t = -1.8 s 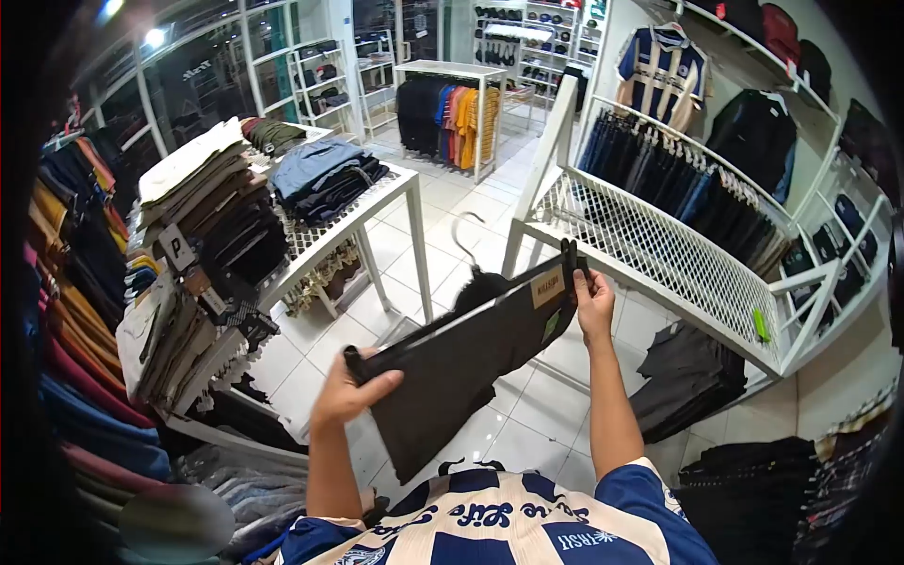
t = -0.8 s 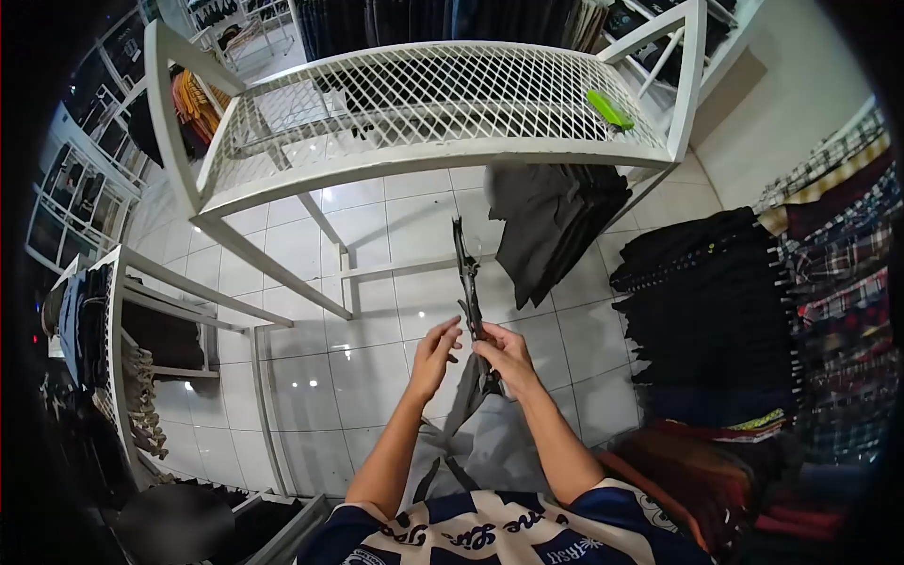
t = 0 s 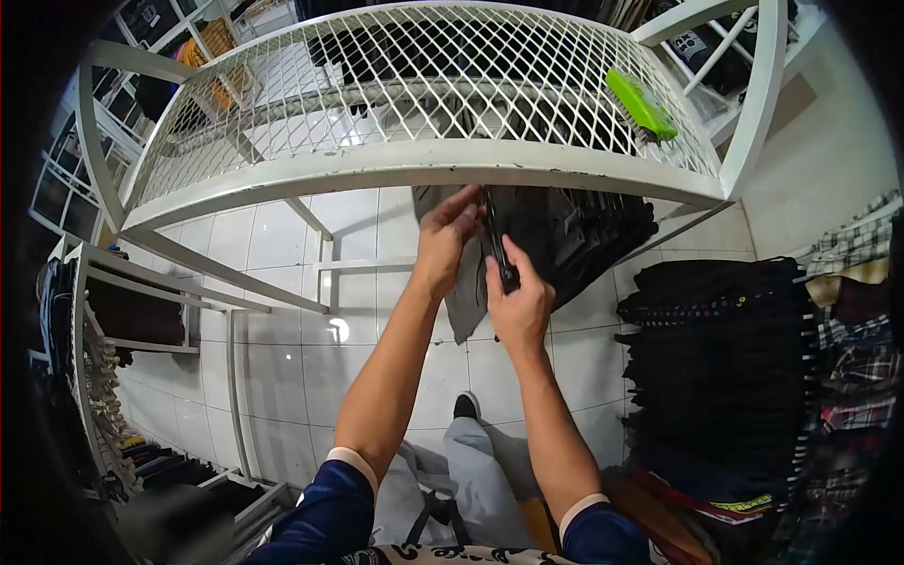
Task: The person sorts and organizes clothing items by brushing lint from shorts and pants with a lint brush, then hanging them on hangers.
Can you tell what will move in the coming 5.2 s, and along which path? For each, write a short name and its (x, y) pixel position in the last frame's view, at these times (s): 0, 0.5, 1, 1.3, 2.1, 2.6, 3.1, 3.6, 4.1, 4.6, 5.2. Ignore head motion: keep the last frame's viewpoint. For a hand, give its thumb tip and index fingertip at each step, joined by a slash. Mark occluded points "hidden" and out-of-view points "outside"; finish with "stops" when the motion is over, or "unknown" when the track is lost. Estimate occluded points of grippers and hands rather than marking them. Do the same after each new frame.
dark gray shorts on clip hanger: (473, 247) (505, 243) (525, 247) (527, 253) (502, 250) stops
left hand: (474, 205)/(476, 189) (512, 180)/(515, 172) (557, 180)/(564, 175) (558, 181)/(560, 175) (502, 319)/(503, 298) (226, 437)/(228, 416) (131, 522)/(125, 510) unknown
right hand: (493, 261)/(505, 239) (506, 226)/(524, 205) (556, 227)/(572, 218) (567, 237)/(585, 227) (550, 322)/(559, 306) (220, 423)/(213, 413) (124, 485)/(121, 482) unknown

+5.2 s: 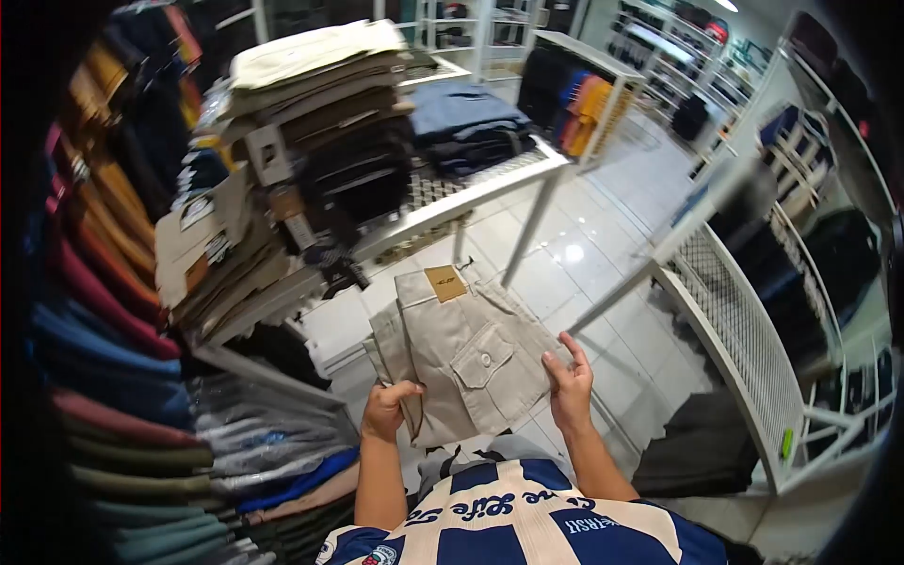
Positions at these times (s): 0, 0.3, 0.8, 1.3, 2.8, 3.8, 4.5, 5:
folded beige cargo shorts: (463, 360) (562, 355) (722, 377) stops
green lint brush: (787, 442) (787, 442) (787, 442) (787, 442) (787, 398) (771, 359) (754, 398) (771, 437)
left hand: (411, 395)/(416, 378) (541, 369)/(546, 350) (746, 366)/(738, 352) (733, 373)/(715, 374) (748, 375)/(753, 358) stops
right hand: (545, 358)/(553, 338) (647, 383)/(649, 367) (791, 381)/(793, 374) (757, 425)/(769, 426) (780, 398)/(792, 390) (770, 363)/(778, 352) (756, 410)/(770, 395) (763, 435)/(777, 427)

